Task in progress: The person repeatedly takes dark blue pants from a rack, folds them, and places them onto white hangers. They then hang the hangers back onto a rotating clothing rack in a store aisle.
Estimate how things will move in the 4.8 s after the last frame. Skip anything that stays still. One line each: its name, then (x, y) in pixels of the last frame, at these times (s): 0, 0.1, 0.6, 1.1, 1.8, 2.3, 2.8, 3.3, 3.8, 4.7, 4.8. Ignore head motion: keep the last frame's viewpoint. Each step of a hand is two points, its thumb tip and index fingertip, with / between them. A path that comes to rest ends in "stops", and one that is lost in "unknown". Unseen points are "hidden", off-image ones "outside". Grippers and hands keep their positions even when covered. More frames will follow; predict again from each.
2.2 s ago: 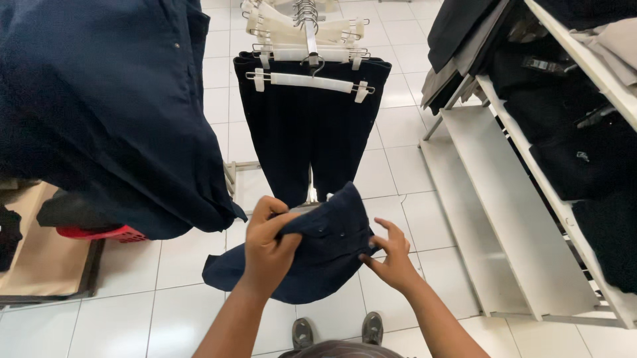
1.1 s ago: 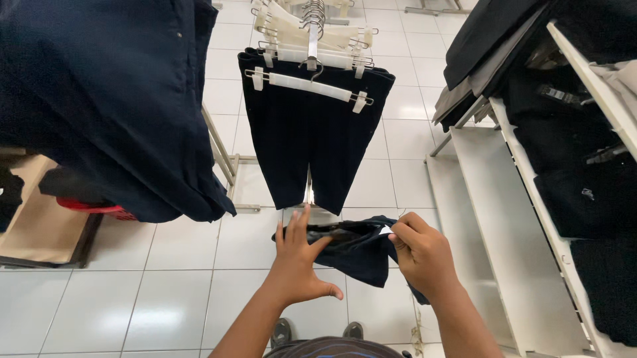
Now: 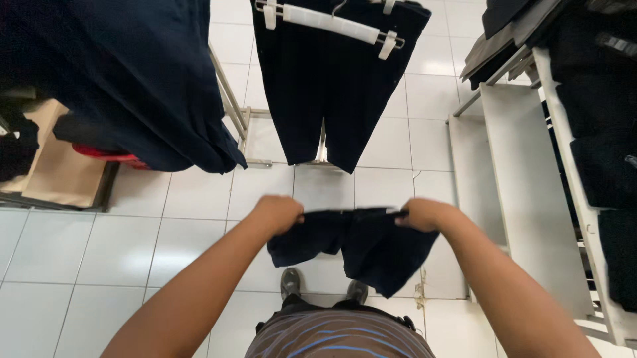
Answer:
navy blue pants: (353, 242) (348, 216) (334, 243) (361, 239) (375, 204) (332, 142) (265, 141) (276, 125) (333, 163) (428, 235) (424, 240)
white clip hanger: (330, 23) (330, 23) (330, 23) (330, 23) (330, 23) (330, 23) (330, 32) (338, 46) (375, 131) (494, 212) (460, 221)
left hand: (296, 216)/(295, 216) (288, 174)/(294, 176) (282, 235)/(296, 232) (281, 208)/(288, 202) (300, 186)/(289, 188) (293, 116)/(286, 133) (290, 110)/(278, 114) (274, 91)/(272, 86) (343, 128)/(334, 140) (460, 196)/(453, 175) (466, 203)/(458, 174)
right hand: (398, 218)/(404, 219) (405, 182)/(401, 174) (393, 239)/(389, 236) (397, 210)/(392, 199) (441, 186)/(430, 189) (403, 110)/(401, 102) (367, 54)/(368, 45) (380, 81)/(375, 84) (408, 158)/(406, 153) (488, 213)/(460, 192) (450, 231)/(438, 206)

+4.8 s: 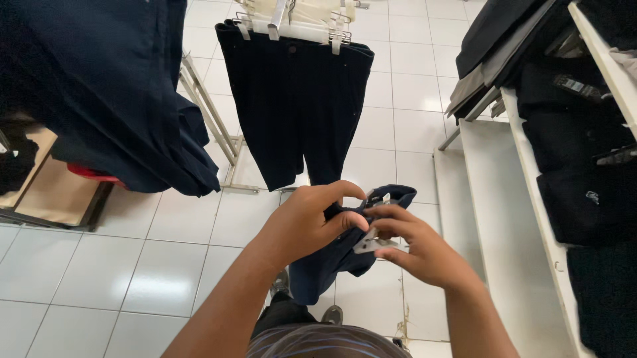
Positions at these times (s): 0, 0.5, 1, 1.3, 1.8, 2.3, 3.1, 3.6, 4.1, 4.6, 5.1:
navy blue pants: (328, 257) (346, 243) (341, 258) (335, 252) (332, 254) (335, 256) (329, 264) (320, 248) (313, 275) (298, 240) (315, 230)
white clip hanger: (373, 241) (372, 252) (372, 249) (374, 241) (385, 224) (373, 216) (362, 210) (351, 213) (346, 230) (327, 199) (322, 197)
left hand: (367, 222)/(367, 195) (341, 258)/(351, 239) (339, 232)/(339, 233) (341, 222)/(337, 219) (348, 220)/(336, 225) (347, 221)/(355, 191) (344, 216)/(352, 189) (332, 210)/(334, 190) (315, 238)/(326, 222) (224, 187)/(235, 179) (203, 181)/(221, 185)
right hand: (373, 252)/(368, 227) (371, 263)/(367, 243) (371, 256)/(364, 241) (385, 238)/(371, 223) (392, 222)/(381, 214) (382, 217)/(373, 202) (365, 226)/(363, 184) (372, 230)/(375, 186) (341, 224)/(346, 174) (381, 215)/(382, 205) (402, 211)/(391, 193)

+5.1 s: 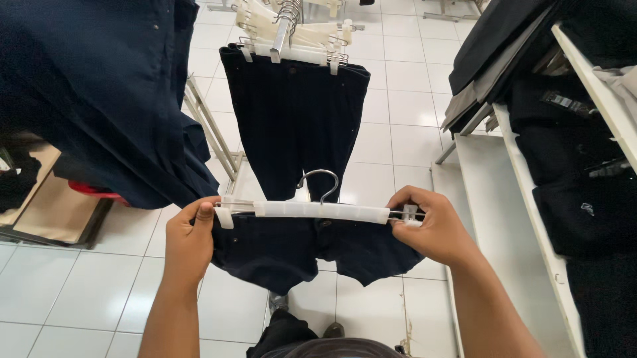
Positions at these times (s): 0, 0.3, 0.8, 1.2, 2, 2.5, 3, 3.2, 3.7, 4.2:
navy blue pants: (314, 244) (316, 247) (330, 253) (335, 255) (367, 260) (365, 249) (363, 248) (365, 246) (367, 251) (372, 255)
white clip hanger: (320, 211) (316, 210) (314, 210) (313, 210) (339, 224) (336, 211) (339, 213) (341, 219) (339, 214) (336, 217)
left hand: (204, 197)/(221, 200) (200, 210)/(218, 212) (214, 218)/(234, 213) (206, 213)/(215, 203) (353, 229)/(348, 224) (345, 215)/(345, 195) (351, 216)/(345, 190) (350, 215)/(339, 205) (358, 223)/(356, 194) (359, 216)/(356, 200)
right hand: (398, 223)/(387, 206) (404, 220)/(391, 207) (393, 209)/(388, 201) (393, 210)/(395, 203) (373, 228)/(368, 211) (387, 203)/(379, 213) (384, 200)/(378, 208) (385, 202)/(381, 208) (387, 205)/(383, 214) (377, 209)/(374, 215)

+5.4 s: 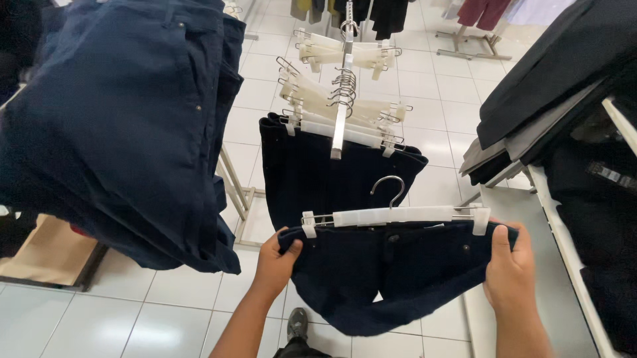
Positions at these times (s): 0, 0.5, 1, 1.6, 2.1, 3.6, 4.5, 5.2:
navy blue pants: (383, 273) (340, 231) (332, 225) (317, 211) (336, 219) (338, 197) (321, 199) (332, 209)
white clip hanger: (393, 215) (372, 197) (340, 181) (339, 185) (345, 185) (341, 170) (333, 171) (329, 176)
left hand: (301, 241)/(302, 238) (278, 188)/(286, 202) (266, 183)/(271, 201) (260, 185)/(246, 175) (265, 178)/(269, 182) (267, 190)/(269, 193) (259, 184)/(253, 177) (401, 193)/(407, 181)
right hand: (504, 227)/(494, 231) (418, 215)/(421, 209) (384, 191)/(382, 181) (398, 213)/(404, 207) (423, 205)/(422, 205) (271, 189)/(271, 180) (397, 203)/(430, 186) (415, 203)/(413, 203)

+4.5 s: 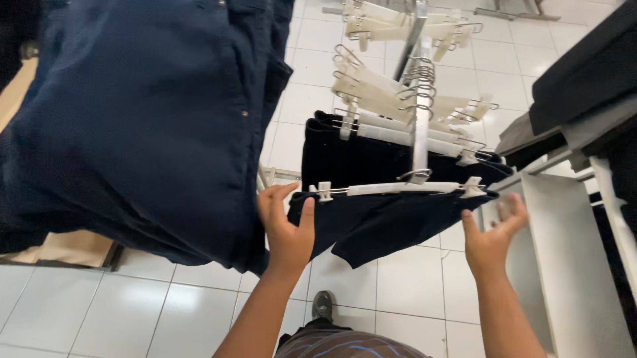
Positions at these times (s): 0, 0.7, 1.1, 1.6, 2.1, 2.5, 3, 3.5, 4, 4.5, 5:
navy blue pants: (388, 221) (389, 222) (397, 216) (386, 222) (372, 226) (397, 256) (398, 243) (406, 267) (412, 330) outside outside
white clip hanger: (403, 188) (383, 181) (389, 178) (400, 188) (400, 188) (400, 188) (400, 188) (400, 188) (400, 188) hidden hidden
left hand: (313, 201)/(305, 193) (474, 208)/(480, 192) (478, 208)/(481, 196) (398, 254)/(401, 252) (368, 249)/(370, 245) (379, 252)/(381, 248) (362, 291)/(371, 294) (396, 356)/(390, 344) outside outside outside
right hand: (464, 215)/(508, 199) (486, 216)/(483, 215) (498, 211)/(491, 209) (442, 243)/(463, 222) (429, 257)/(427, 244) (448, 289)/(439, 286) (465, 299)/(454, 302) outside/(453, 354) outside outside outside

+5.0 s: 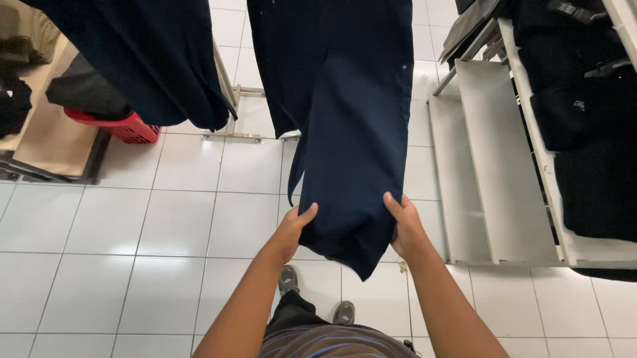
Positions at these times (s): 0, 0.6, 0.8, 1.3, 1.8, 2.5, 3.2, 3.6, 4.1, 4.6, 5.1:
navy blue pants: (348, 124) (359, 164) (370, 159) (364, 163) (364, 165) (369, 153) (357, 142) (355, 142) (342, 91) (332, 65) (331, 50)
left hand: (321, 196)/(324, 198) (324, 223)/(334, 241) (354, 255)/(360, 258) (348, 245)/(349, 239) (352, 251)/(354, 242) (363, 247)/(357, 241) (363, 241)/(352, 233) (342, 224)/(346, 227) (312, 217)/(315, 219) (260, 139)/(266, 148) (269, 103)/(276, 110)
right hand: (380, 194)/(377, 193) (413, 213)/(407, 220) (432, 218)/(410, 228) (412, 234)/(403, 234) (412, 242)/(404, 240) (415, 233)/(412, 233) (400, 243)/(397, 241) (416, 220)/(409, 231) (375, 201)/(370, 203) (347, 167)/(348, 161) (343, 98)/(341, 95)

